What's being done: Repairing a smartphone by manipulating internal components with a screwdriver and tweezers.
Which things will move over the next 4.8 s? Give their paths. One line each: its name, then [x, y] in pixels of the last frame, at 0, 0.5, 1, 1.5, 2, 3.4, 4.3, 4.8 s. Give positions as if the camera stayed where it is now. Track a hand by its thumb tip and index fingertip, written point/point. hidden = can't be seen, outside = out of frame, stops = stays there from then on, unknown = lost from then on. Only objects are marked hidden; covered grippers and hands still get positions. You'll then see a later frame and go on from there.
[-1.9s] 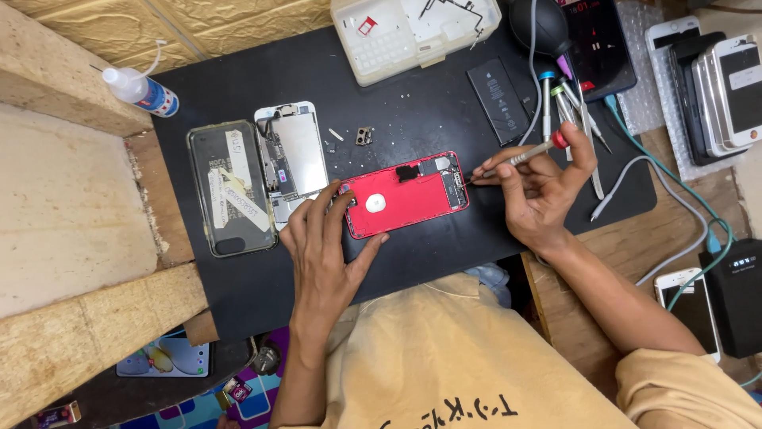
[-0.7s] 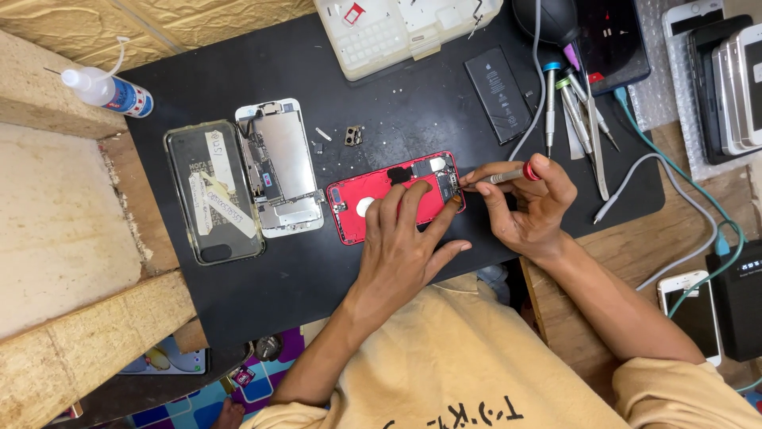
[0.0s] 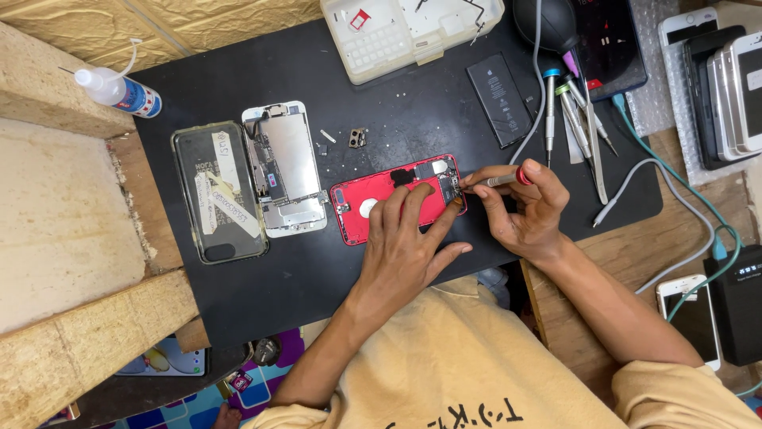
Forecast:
red-capped precision screwdriver: [497, 181] [485, 188] [483, 191] [486, 183] [488, 180] [488, 182] [486, 186] [500, 174]
left hand: [468, 244]/[455, 205] [467, 248]/[453, 210] [396, 260]/[378, 233] [379, 255]/[360, 233] stops
right hand: [477, 186]/[525, 152] [466, 193]/[503, 167] [460, 190]/[491, 173] [467, 185]/[503, 158] [469, 185]/[510, 155] [465, 186]/[510, 156] [465, 187]/[512, 158] [477, 179]/[534, 144]

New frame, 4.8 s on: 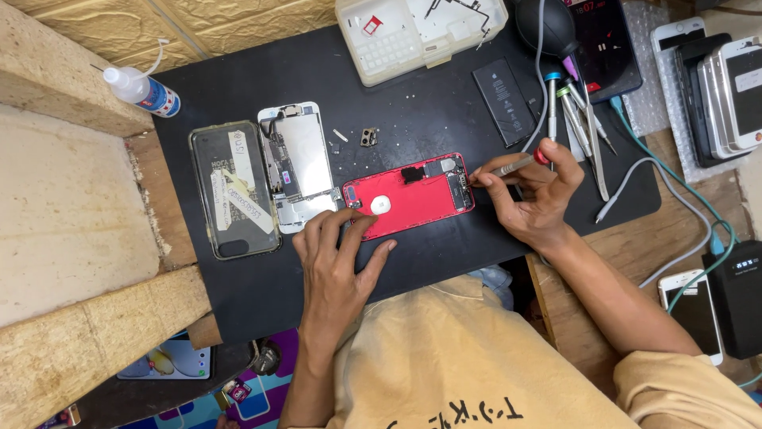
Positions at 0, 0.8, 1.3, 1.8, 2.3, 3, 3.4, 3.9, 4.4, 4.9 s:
red-capped precision screwdriver: [510, 168] [507, 168] [512, 166] [504, 157] [500, 158] [524, 141] [533, 129] [531, 127] stops
left hand: [392, 243]/[376, 222] [393, 242]/[376, 220] [393, 242]/[376, 220] [393, 243]/[376, 222] [394, 243]/[377, 220] [394, 243]/[377, 220] [418, 256]/[398, 226] [476, 236]/[452, 194] [477, 232]/[455, 189] [480, 233]/[460, 191]
right hand: [486, 175]/[543, 138] [485, 173]/[539, 135] [488, 172]/[549, 134] [481, 165]/[537, 127] [476, 167]/[530, 127] [497, 145]/[576, 99] [507, 129]/[590, 84] [506, 129]/[585, 80] [501, 130]/[582, 80] [499, 129]/[578, 78]

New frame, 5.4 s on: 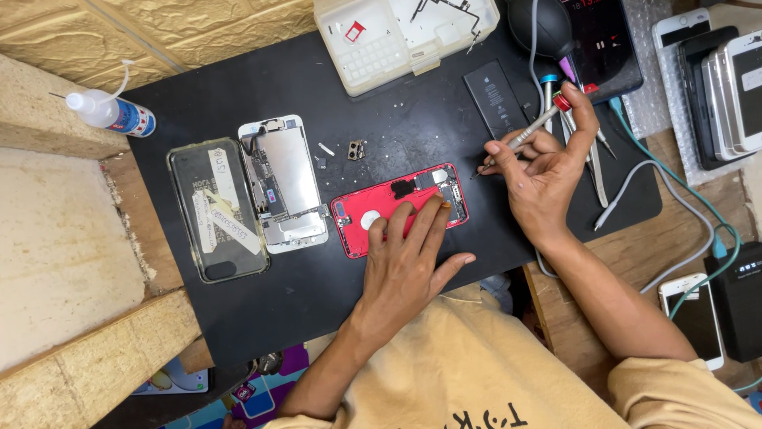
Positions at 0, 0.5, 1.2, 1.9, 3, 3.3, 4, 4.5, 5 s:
red-capped precision screwdriver: [522, 137] [521, 137] [521, 137] [522, 135] [507, 168] [499, 171] [497, 172] [479, 180] [472, 182]
right hand: [491, 140]/[572, 89] [492, 139]/[567, 89] [491, 138]/[566, 88] [490, 136]/[569, 88] [479, 177]/[549, 136] [472, 179]/[535, 141] [469, 180]/[529, 141] [463, 185]/[498, 155] [455, 181]/[482, 155]

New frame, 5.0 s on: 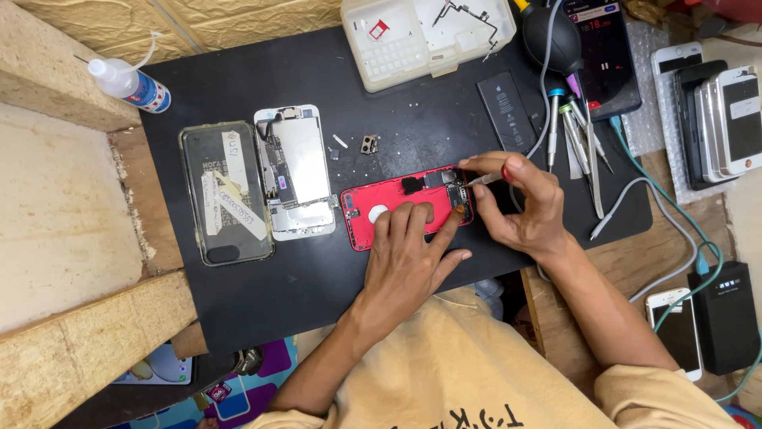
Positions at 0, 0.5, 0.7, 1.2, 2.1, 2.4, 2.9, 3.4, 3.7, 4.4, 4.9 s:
red-capped precision screwdriver: [487, 179] [490, 180] [493, 176] [491, 179] [513, 171] [525, 154] [472, 126] [490, 125] [539, 112] [524, 147] [514, 157]
left hand: [466, 251]/[457, 212] [465, 251]/[456, 213] [465, 251]/[456, 212] [465, 251]/[457, 211] [467, 252]/[457, 215] [468, 254]/[457, 215] [466, 258]/[454, 217] [466, 258]/[456, 216] [470, 257]/[459, 213] [418, 251]/[400, 207] [401, 243]/[372, 191]
right hand: [468, 179]/[501, 152] [473, 183]/[510, 157] [478, 182]/[516, 150] [476, 182]/[519, 156] [494, 176]/[553, 140] [505, 162]/[576, 119] [464, 135]/[484, 103] [478, 130]/[511, 89] [518, 117]/[589, 61] [508, 162]/[533, 116] [501, 166]/[504, 141]

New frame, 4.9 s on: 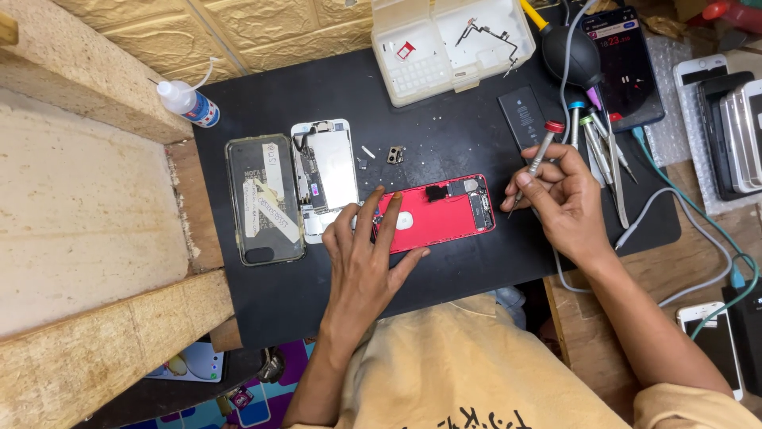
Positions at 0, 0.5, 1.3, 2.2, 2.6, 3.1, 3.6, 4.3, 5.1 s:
red-capped precision screwdriver: [535, 167] [525, 153] [526, 150] [539, 172] [539, 174] [549, 174] [553, 174] [528, 204] [528, 178]
left hand: [425, 248]/[399, 198] [426, 251]/[399, 202] [430, 258]/[402, 209] [473, 252]/[446, 203] [472, 250]/[444, 203] [477, 256]/[441, 201] [409, 266]/[398, 261] [400, 259]/[400, 253] [401, 259]/[399, 253]
right hand: [522, 176]/[525, 152] [504, 161]/[520, 142] [507, 154]/[524, 136] [516, 177]/[537, 159] [517, 179]/[539, 160] [529, 171]/[557, 168] [536, 170]/[569, 165] [506, 212]/[560, 188] [511, 187]/[563, 164]

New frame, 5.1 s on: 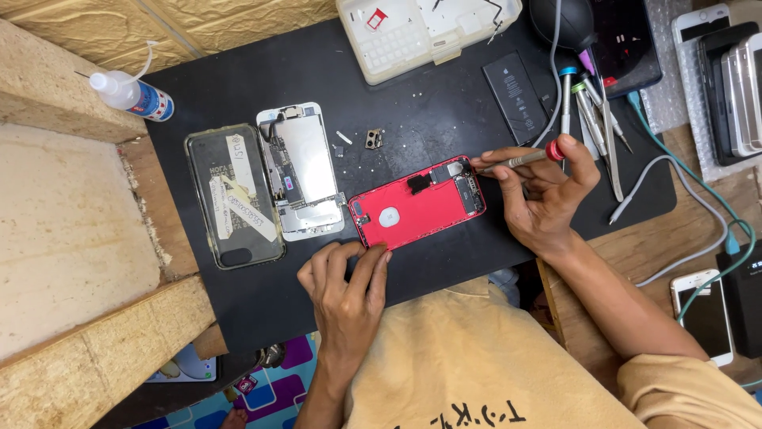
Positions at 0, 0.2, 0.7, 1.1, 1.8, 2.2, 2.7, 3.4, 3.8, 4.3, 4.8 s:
red-capped precision screwdriver: [518, 161] [512, 163] [518, 165] [514, 165] [505, 165] [507, 164] [500, 168] [506, 162] [523, 156] [498, 108] [511, 111]
right hand: [500, 170]/[555, 145] [497, 171]/[549, 147] [503, 172]/[555, 149] [500, 171]/[550, 145] [496, 174]/[541, 142] [493, 173]/[541, 142] [486, 173]/[540, 143] [491, 175]/[544, 139] [500, 165]/[571, 126] [483, 119]/[524, 80] [497, 121]/[545, 84]

